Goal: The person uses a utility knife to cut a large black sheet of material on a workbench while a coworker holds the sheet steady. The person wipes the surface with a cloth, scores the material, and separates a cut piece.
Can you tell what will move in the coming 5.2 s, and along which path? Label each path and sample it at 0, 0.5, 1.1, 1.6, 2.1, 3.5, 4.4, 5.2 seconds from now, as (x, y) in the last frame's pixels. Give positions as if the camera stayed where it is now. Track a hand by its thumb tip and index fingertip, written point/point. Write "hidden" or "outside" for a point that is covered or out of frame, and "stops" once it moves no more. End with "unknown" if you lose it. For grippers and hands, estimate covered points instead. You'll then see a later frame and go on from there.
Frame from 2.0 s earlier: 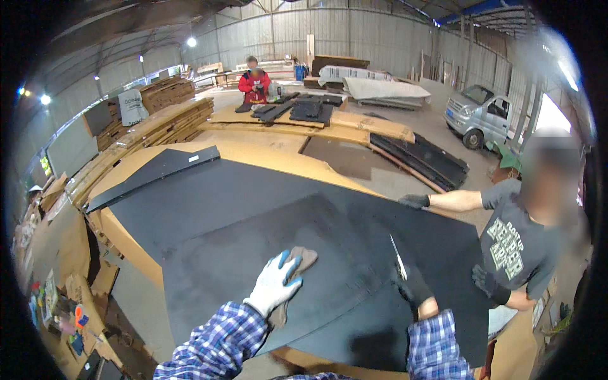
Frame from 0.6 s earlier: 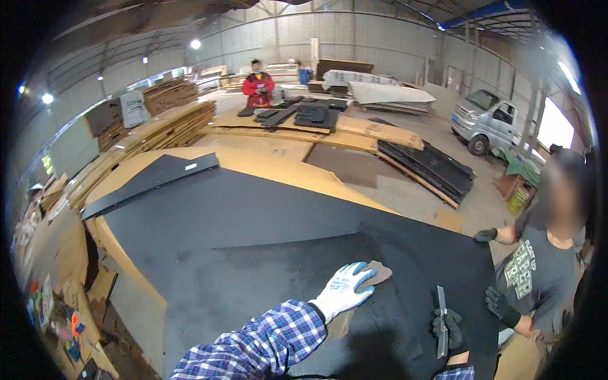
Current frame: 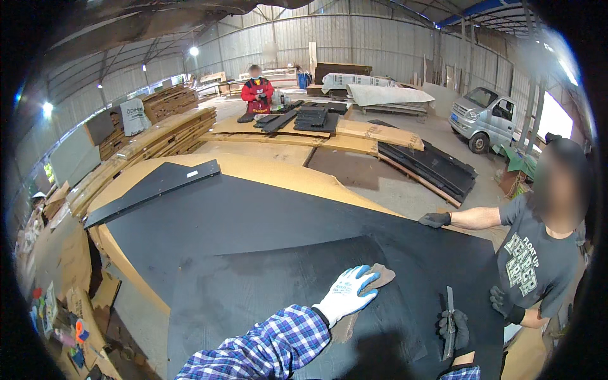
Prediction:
gray-brown cloth: (365, 293) (364, 289) (359, 291) (357, 294) (355, 295) (357, 294) (352, 291) (347, 297)
metal utility knife: (449, 322) (447, 324) (445, 323) (445, 324) (448, 323) (450, 322) (439, 316) (432, 319)
left hand: (374, 294)/(375, 273) (372, 292)/(374, 272) (369, 291)/(371, 271) (369, 292)/(371, 271) (368, 287)/(367, 264) (369, 283)/(363, 258) (359, 285)/(350, 268) (349, 271)/(345, 266)
right hand: (459, 310)/(446, 313) (451, 313)/(445, 307) (452, 310)/(442, 307) (453, 310)/(440, 307) (453, 309)/(444, 306) (456, 308)/(448, 304) (440, 303)/(434, 300) (433, 304)/(428, 304)

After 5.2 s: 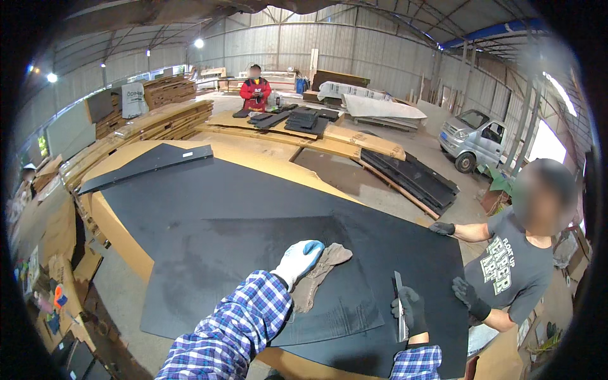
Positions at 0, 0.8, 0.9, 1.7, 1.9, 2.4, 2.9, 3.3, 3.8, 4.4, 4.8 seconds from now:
gray-brown cloth: (317, 275) (317, 277) (316, 276) (320, 280) (318, 286) (321, 281) (320, 280) (320, 279) (318, 281) (317, 291) (323, 282)
metal utility knife: (401, 306) (403, 308) (402, 308) (362, 254) (342, 250) (343, 294) (339, 296) (362, 297) (374, 261) (372, 313) (369, 340)
left hand: (321, 249)/(318, 245) (320, 250)/(318, 247) (319, 250)/(318, 248) (322, 248)/(322, 248) (324, 251)/(323, 247) (326, 251)/(324, 248) (324, 250)/(324, 248) (323, 251)/(322, 248) (320, 254)/(319, 250) (325, 260)/(325, 255) (326, 255)/(325, 250)
right hand: (401, 290)/(397, 291) (403, 292)/(399, 292) (403, 293)/(399, 293) (382, 209)/(374, 215) (357, 212)/(349, 220) (342, 272)/(333, 282) (337, 276)/(328, 284) (376, 257)/(368, 262) (389, 220)/(378, 222) (332, 254)/(325, 254) (371, 331)/(360, 334)

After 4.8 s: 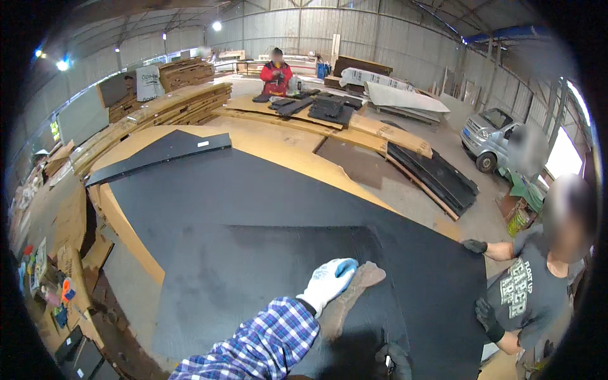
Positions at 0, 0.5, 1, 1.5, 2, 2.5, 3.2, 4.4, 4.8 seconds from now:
gray-brown cloth: (348, 297) (377, 309) outside outside (303, 351) (288, 337) (300, 343) outside outside
metal utility knife: (388, 359) outside outside outside (419, 364) (400, 336) (393, 350) hidden (388, 378)
left hand: (354, 270)/(353, 262) (385, 315)/(387, 284) outside/(381, 377) outside (297, 334)/(297, 312) (287, 317)/(276, 290) (298, 321)/(289, 294) outside/(304, 377) outside/(294, 371)
right hand: (390, 350)/(380, 352) outside/(403, 377) (421, 375)/outside (416, 376)/(403, 377) (419, 372)/(422, 355) (400, 339)/(397, 326) (393, 355)/(391, 341) outside outside/(373, 375)

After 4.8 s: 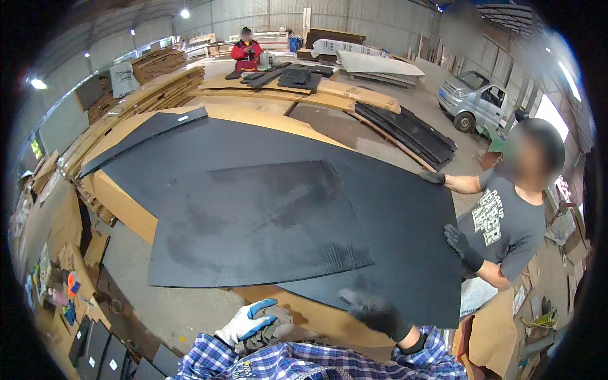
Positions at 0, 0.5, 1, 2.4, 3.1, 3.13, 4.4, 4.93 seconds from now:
gray-brown cloth: (273, 330) (227, 312) (222, 305) (213, 298) (281, 373) (282, 371) outside outside
metal utility knife: (359, 302) (387, 245) (379, 255) (376, 270) (392, 211) (392, 211) (164, 326) outside
smaller black rectangular panel: (257, 223) (254, 222) (247, 224) (242, 226) (266, 293) (264, 295) outside outside
left hand: (272, 320)/(273, 304) (197, 281)/(214, 274) (201, 274)/(211, 270) (202, 257)/(214, 257) (264, 357)/(268, 352) (270, 356)/(273, 348) outside outside
right hand: (348, 312)/(343, 299) (377, 249)/(384, 245) (371, 256)/(379, 260) (366, 271)/(374, 277) (384, 212)/(382, 212) (387, 208)/(382, 207) (163, 335)/(163, 331) outside

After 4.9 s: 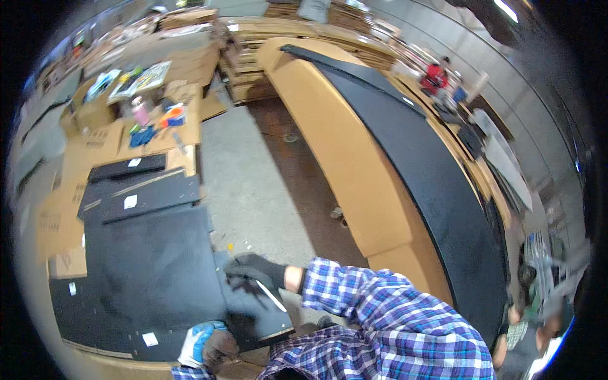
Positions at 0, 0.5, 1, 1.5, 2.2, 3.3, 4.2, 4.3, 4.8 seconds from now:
gray-brown cloth: (220, 349) (256, 242) (324, 129) (367, 140) (342, 125) hidden (462, 257) (465, 282) (436, 298)
metal utility knife: (266, 292) (293, 245) (427, 251) (420, 259) (449, 217) (435, 339) (405, 350) (406, 349) (458, 258)
left hand: (220, 336)/(221, 329) (257, 222)/(265, 225) (318, 99)/(329, 104) (377, 133)/(378, 131) (339, 92)/(344, 101) (323, 327)/(317, 340) (472, 252)/(476, 244) (474, 279)/(478, 276) (363, 331)/(361, 340)
right hand: (228, 269)/(229, 277) (293, 250)/(280, 250) (425, 250)/(418, 244) (426, 257)/(424, 247) (446, 219)/(445, 212) (429, 334)/(432, 331) (400, 337)/(399, 344) (402, 336)/(401, 343) (451, 265)/(456, 260)

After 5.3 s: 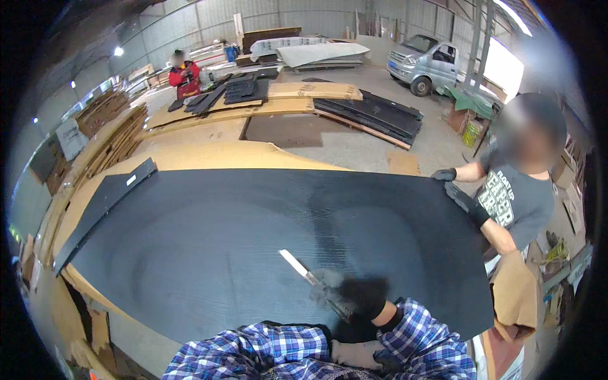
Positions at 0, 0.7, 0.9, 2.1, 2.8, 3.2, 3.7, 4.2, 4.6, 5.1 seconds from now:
gray-brown cloth: (391, 361) (381, 373) (391, 378) (423, 358) (325, 277) stops
metal utility knife: (312, 279) (411, 318) (418, 368) (477, 329) (359, 243) stops
left hand: (382, 368)/(387, 358) (389, 365)/(400, 362) (392, 363)/(403, 360) (382, 308)/(396, 298) (310, 221)/(320, 215) (313, 224)/(326, 219) (313, 224)/(326, 219) (320, 233)/(326, 220) (320, 233)/(326, 219) unknown
right hand: (319, 286)/(308, 280) (401, 326)/(396, 324) (406, 373)/(408, 363) (459, 330)/(456, 327) (353, 238)/(352, 235) (352, 244)/(353, 236) (351, 249)/(352, 242) stops

